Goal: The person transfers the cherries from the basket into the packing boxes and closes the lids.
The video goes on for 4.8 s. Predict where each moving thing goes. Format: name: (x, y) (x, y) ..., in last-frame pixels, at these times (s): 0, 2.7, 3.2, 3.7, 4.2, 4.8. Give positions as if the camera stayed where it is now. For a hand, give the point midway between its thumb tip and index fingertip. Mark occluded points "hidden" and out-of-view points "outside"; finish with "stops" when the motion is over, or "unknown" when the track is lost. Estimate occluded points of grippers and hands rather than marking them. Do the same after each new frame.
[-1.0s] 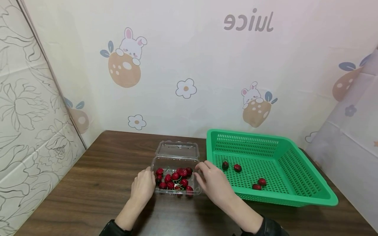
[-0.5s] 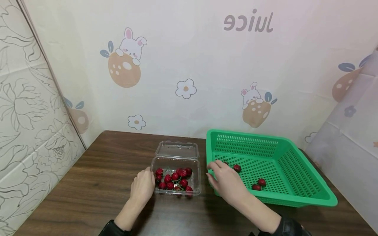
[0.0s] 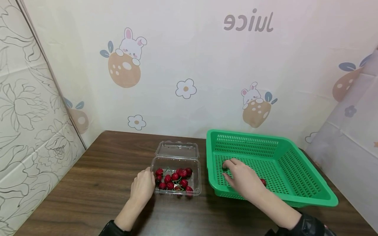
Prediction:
pair of red cherries: (263, 182) hidden (255, 186) (254, 182) (253, 176) (253, 170)

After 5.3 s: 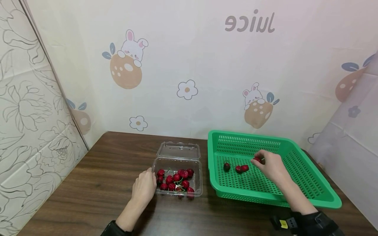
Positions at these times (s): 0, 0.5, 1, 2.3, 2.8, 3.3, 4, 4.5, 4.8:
pair of red cherries: (251, 164) (247, 159) (240, 155) (197, 153) (187, 154) (181, 156) (178, 162) (177, 168) (177, 171)
right hand: (260, 162) (257, 155) (249, 152) (204, 150) (193, 150) (187, 152) (186, 156) (184, 160) (183, 164)

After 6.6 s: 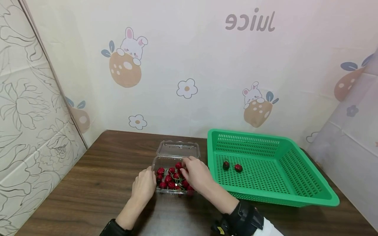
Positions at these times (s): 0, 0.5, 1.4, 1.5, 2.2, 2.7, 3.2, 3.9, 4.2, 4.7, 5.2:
right hand: (187, 170) (196, 178) (217, 178) (219, 177) (228, 161) (231, 157) (231, 157) (228, 160) (228, 162) (228, 165) (229, 167)

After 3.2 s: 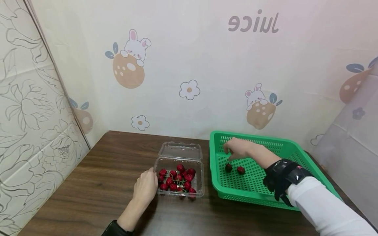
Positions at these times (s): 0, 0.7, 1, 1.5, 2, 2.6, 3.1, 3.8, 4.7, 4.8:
pair of dark red cherries: (234, 169) (234, 169) (234, 169) (234, 169) (235, 168) (235, 167) (232, 164) (230, 158) (235, 150) (234, 149)
right hand: (234, 159) (231, 162) (230, 165) (230, 168) (231, 169) (233, 168) (233, 163) (233, 157) (238, 151) (238, 151)

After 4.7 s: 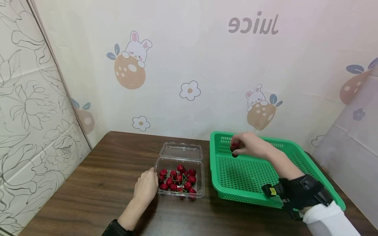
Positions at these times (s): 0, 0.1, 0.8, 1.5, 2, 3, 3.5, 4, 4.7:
pair of dark red cherries: (234, 150) (234, 150) (226, 150) (207, 164) (196, 174) (184, 182) (184, 182) (184, 183) hidden
right hand: (239, 151) (238, 151) (229, 154) (211, 168) (200, 178) (190, 187) (191, 189) (190, 188) (187, 189)

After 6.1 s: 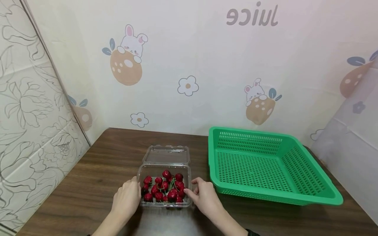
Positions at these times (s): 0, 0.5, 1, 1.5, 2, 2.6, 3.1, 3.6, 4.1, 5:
left hand: (143, 187) (142, 191) (140, 174) (145, 162) (148, 159) (151, 159) (150, 157) (148, 153) (146, 154) (145, 157)

